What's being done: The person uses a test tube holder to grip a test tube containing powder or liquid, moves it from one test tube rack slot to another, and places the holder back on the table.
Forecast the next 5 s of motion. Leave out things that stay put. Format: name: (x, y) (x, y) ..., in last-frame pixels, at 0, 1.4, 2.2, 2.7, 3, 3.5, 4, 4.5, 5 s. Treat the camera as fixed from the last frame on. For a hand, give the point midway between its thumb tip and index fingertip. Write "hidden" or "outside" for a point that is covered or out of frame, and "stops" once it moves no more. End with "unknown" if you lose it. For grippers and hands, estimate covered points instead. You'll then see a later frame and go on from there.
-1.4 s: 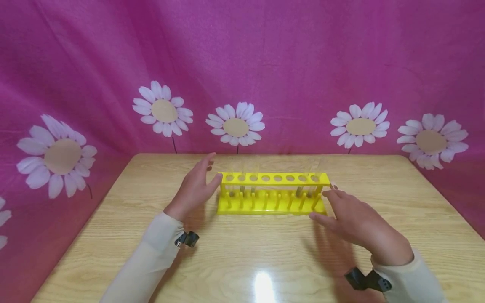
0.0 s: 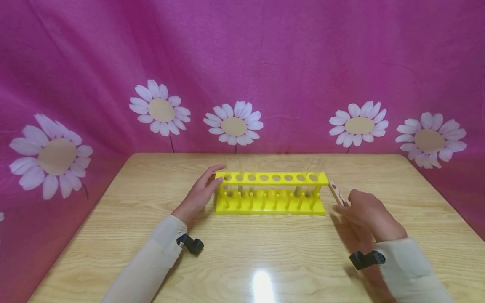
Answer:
wooden test tube holder clamp: (340, 198) (338, 197) (334, 198) (332, 199) (332, 198) (337, 191) (338, 181) (340, 173) (346, 163)
right hand: (340, 209) (342, 209) (340, 210) (338, 210) (337, 208) (336, 198) (339, 190) (343, 181) (348, 169)

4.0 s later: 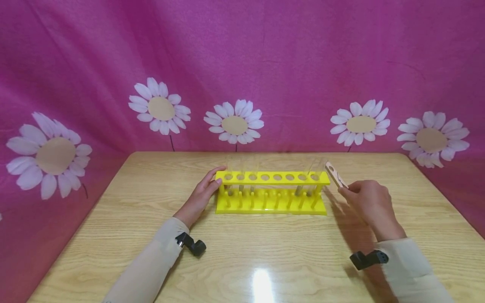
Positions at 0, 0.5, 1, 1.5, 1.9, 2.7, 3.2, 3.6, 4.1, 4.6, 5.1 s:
wooden test tube holder clamp: (341, 182) (344, 173) (350, 163) (347, 162) (343, 164) (330, 168) (326, 169) (323, 172) (320, 176) (316, 181) (314, 183)
right hand: (340, 190) (344, 180) (350, 169) (346, 169) (339, 172) (328, 179) (326, 182) (324, 183) (321, 187) (317, 190) (315, 195)

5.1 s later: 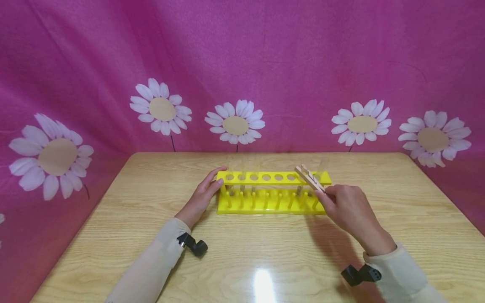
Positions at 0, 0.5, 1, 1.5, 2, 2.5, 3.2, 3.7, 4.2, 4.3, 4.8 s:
wooden test tube holder clamp: (315, 183) (315, 184) (315, 184) (315, 183) (316, 181) (318, 177) (321, 171) (323, 167) (314, 170) (312, 171) (309, 175)
clear test tube with gray powder: (305, 177) (305, 177) (305, 177) (305, 175) (306, 171) (308, 166) (310, 159) (312, 153) (304, 158) (302, 159) (299, 163)
right hand: (316, 195) (316, 198) (318, 199) (318, 197) (318, 190) (319, 189) (320, 184) (321, 180) (314, 184) (313, 185) (309, 188)

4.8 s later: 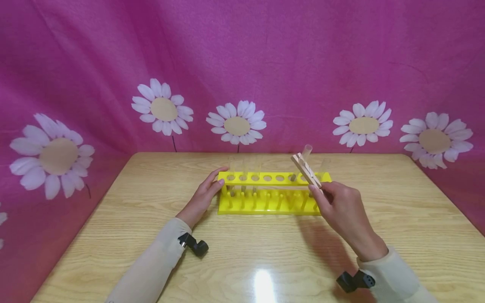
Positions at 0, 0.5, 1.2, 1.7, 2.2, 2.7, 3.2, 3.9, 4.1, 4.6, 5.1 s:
wooden test tube holder clamp: (310, 176) (307, 181) (306, 185) (306, 185) (306, 181) (303, 183) (303, 184) (305, 181) (306, 179) (311, 172) (314, 169)
clear test tube with gray powder: (300, 164) (297, 171) (294, 176) (294, 175) (295, 172) (293, 175) stops
right hand: (310, 189) (309, 193) (309, 199) (309, 199) (309, 196) (306, 196) (305, 197) (307, 196) (308, 192) (311, 186) (315, 184)

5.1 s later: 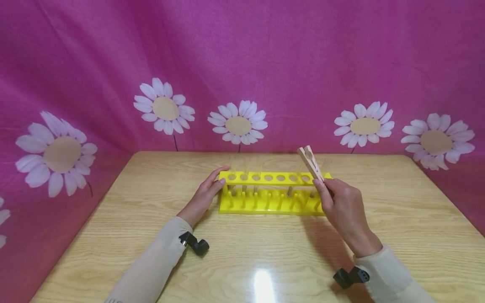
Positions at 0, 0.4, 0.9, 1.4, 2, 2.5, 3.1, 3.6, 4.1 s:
wooden test tube holder clamp: (315, 169) (319, 167) (323, 167) (341, 162) (361, 160) (362, 167) (358, 176) (357, 184) (355, 189)
right hand: (315, 184) (319, 184) (322, 179) (341, 169) (362, 167) (364, 173) (360, 182) (359, 189) (355, 195)

